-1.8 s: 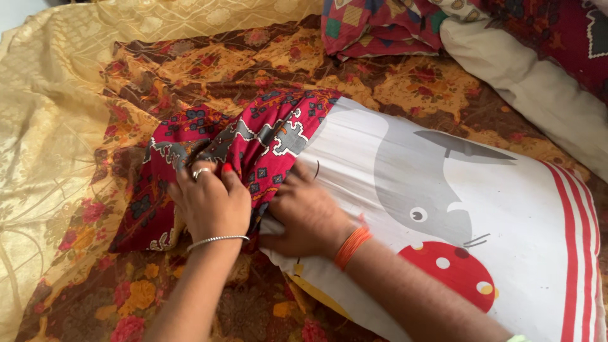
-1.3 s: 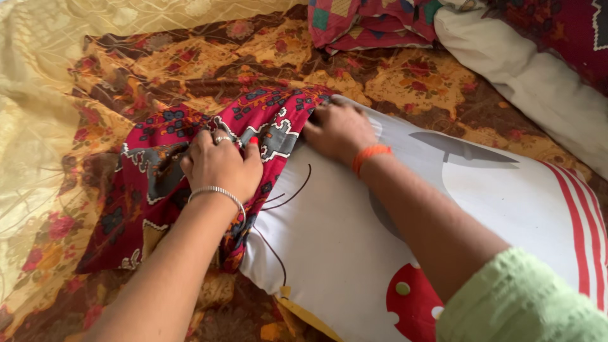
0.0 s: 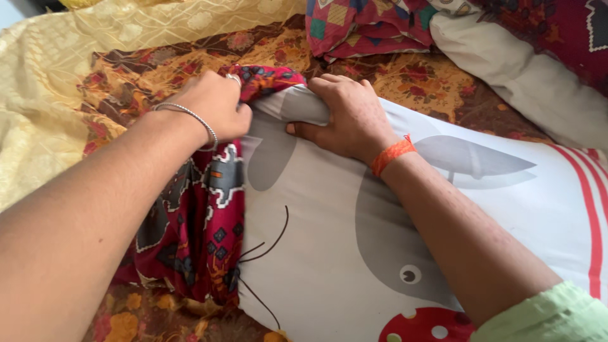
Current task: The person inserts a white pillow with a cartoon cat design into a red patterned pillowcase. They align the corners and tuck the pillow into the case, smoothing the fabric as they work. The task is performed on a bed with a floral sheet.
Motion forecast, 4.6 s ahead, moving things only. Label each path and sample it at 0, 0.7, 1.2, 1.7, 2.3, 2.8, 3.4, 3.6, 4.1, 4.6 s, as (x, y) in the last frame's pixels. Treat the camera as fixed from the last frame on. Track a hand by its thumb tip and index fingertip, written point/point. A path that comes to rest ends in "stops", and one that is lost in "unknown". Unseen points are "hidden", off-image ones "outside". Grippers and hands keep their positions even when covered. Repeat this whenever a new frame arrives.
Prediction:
white cartoon cat pillow: (413, 242) (411, 252) (413, 258) (405, 255) (399, 235) (412, 241) (421, 247) (416, 233) (410, 230) (404, 218)
red patterned pillowcase: (199, 190) (171, 183) (174, 184) (196, 156) (206, 158) (209, 170) (208, 174) (208, 169) (212, 158) (218, 172)
left hand: (244, 113)/(223, 97) (187, 31)/(181, 23) (230, 44)/(225, 37) (305, 96)/(299, 88) (245, 166)/(228, 146) (212, 240)/(187, 221) (211, 232)/(185, 217) (194, 238)/(170, 217) (204, 212)/(179, 199) (249, 213)/(247, 213)
right hand: (289, 131)/(312, 99) (266, 145)/(264, 102) (274, 156)/(246, 116) (264, 152)/(260, 125) (297, 139)/(296, 122) (237, 241)/(259, 185) (253, 269)/(235, 224) (260, 243)/(229, 206) (241, 233)/(228, 186) (254, 211)/(260, 206)

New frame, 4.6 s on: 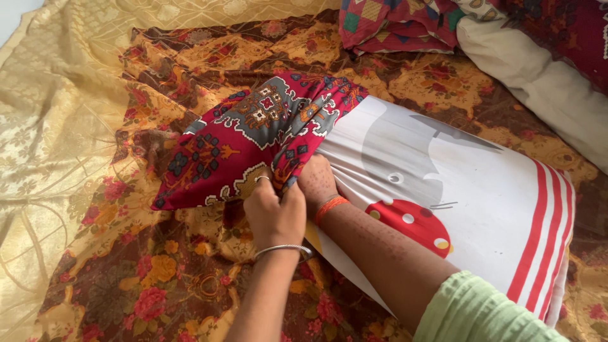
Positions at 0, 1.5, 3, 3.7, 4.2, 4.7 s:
white cartoon cat pillow: (418, 190) (409, 199) (414, 204) (413, 211) (417, 212) (430, 214)
red patterned pillowcase: (261, 133) (245, 139) (220, 138) (219, 121) (236, 126) (247, 142)
left hand: (287, 170)/(281, 173) (324, 111)/(304, 100) (274, 22)/(254, 15) (337, 55)/(320, 59) (364, 92)/(360, 85) (291, 41)/(293, 36)
right hand: (283, 176)/(288, 173) (352, 99)/(365, 104) (305, 106)/(319, 75) (298, 137)/(300, 107) (298, 134)/(296, 104) (316, 133)/(319, 110)

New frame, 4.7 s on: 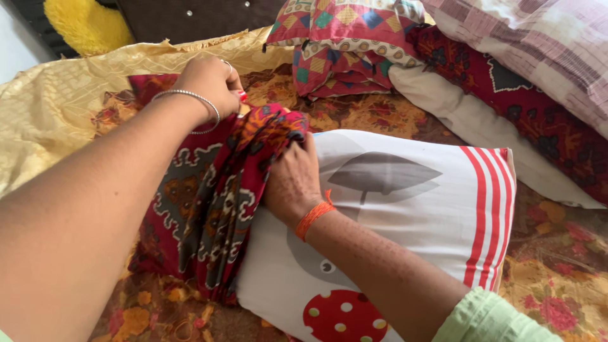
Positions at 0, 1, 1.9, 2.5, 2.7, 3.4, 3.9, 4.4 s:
white cartoon cat pillow: (366, 233) (364, 230) (355, 231) (356, 234) (366, 236) (362, 227) (357, 212) (353, 211)
red patterned pillowcase: (204, 185) (198, 176) (202, 179) (232, 171) (231, 174) (232, 170) (228, 164) (223, 164)
left hand: (236, 98)/(239, 93) (278, 121)/(274, 118) (240, 121)/(238, 121) (299, 215)/(246, 172) (257, 230)/(193, 199) (195, 251)/(179, 243) (215, 232)/(199, 215) (216, 233)/(199, 216)
right hand: (263, 172)/(263, 153) (215, 182)/(214, 144) (243, 159)/(249, 145) (277, 189)/(281, 154) (280, 206)/(277, 177) (244, 254)/(242, 219) (239, 219)/(239, 210) (239, 228)/(240, 213)

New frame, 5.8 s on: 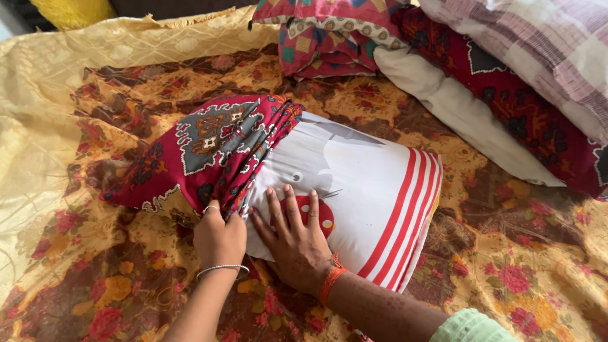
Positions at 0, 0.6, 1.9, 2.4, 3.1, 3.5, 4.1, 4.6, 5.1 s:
white cartoon cat pillow: (342, 190) (323, 187) (315, 193) (311, 195) (312, 191) (305, 200) (308, 212) (309, 220) (310, 223)
red patterned pillowcase: (214, 152) (194, 145) (196, 139) (192, 142) (192, 144) (175, 140) (182, 171) (190, 174) (194, 173)
left hand: (234, 211)/(225, 206) (227, 195)/(228, 205) (265, 165)/(250, 148) (267, 162)/(242, 141) (254, 172)/(229, 154) (241, 96)/(234, 65) (218, 107)/(232, 78) (221, 83)/(222, 79) (240, 86)/(239, 80)
right hand: (261, 254)/(254, 208) (242, 218)/(240, 188) (285, 151)/(292, 126) (297, 127)/(323, 118) (303, 145)/(314, 118) (287, 156)/(297, 122) (282, 165)/(282, 143) (278, 173)/(271, 150) (275, 174)/(269, 154)

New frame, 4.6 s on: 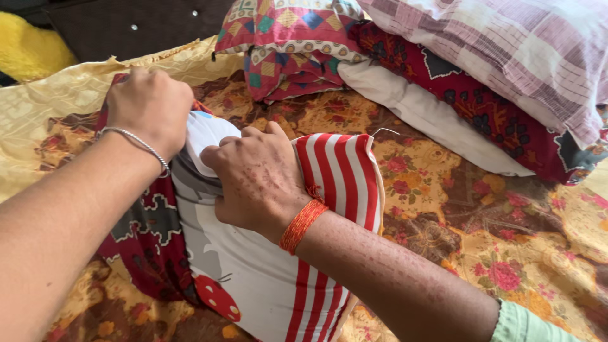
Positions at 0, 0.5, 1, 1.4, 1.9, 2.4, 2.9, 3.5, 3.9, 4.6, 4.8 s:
white cartoon cat pillow: (271, 242) (272, 245) (277, 243) (269, 243) (267, 243) (263, 249) (273, 246) (310, 229) (299, 236) (295, 227) (296, 221)
red patterned pillowcase: (147, 209) (151, 207) (164, 204) (153, 204) (149, 205) (134, 199) (143, 171) (187, 175) stops
left hand: (170, 111)/(172, 108) (190, 112)/(190, 107) (236, 123)/(216, 90) (227, 123)/(188, 109) (175, 114)/(160, 102) (202, 116)/(180, 119) (245, 120)/(242, 110) (275, 177)/(264, 163) (228, 206)/(221, 185) (196, 254)/(185, 239) (194, 243)/(183, 234)
right hand: (232, 196)/(224, 173) (229, 198)/(221, 178) (238, 193)/(231, 171) (230, 202)/(228, 184) (216, 207)/(212, 167) (205, 207)/(209, 160) (213, 188)/(217, 165) (263, 220)/(268, 181) (257, 218)/(266, 191) (218, 296)/(225, 231) (220, 269)/(223, 220)

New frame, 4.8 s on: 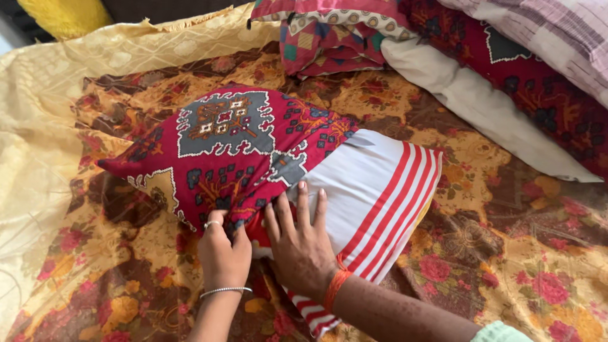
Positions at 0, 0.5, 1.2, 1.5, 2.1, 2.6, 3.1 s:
white cartoon cat pillow: (347, 209) (329, 181) (345, 181) (345, 178) (337, 157) (338, 151) (332, 175)
red patterned pillowcase: (233, 152) (212, 147) (225, 142) (228, 141) (216, 138) stops
left hand: (239, 222)/(228, 212) (249, 211)/(236, 203) (267, 249)/(249, 231) (273, 246)/(256, 237) (275, 236)/(263, 230) (277, 229)/(266, 213) (308, 164)/(302, 153)
right hand: (267, 252)/(272, 202) (246, 199)/(245, 172) (299, 273)/(291, 210) (292, 264)/(287, 212) (279, 210)/(269, 185) (276, 219)/(271, 184) (334, 139)/(352, 117)

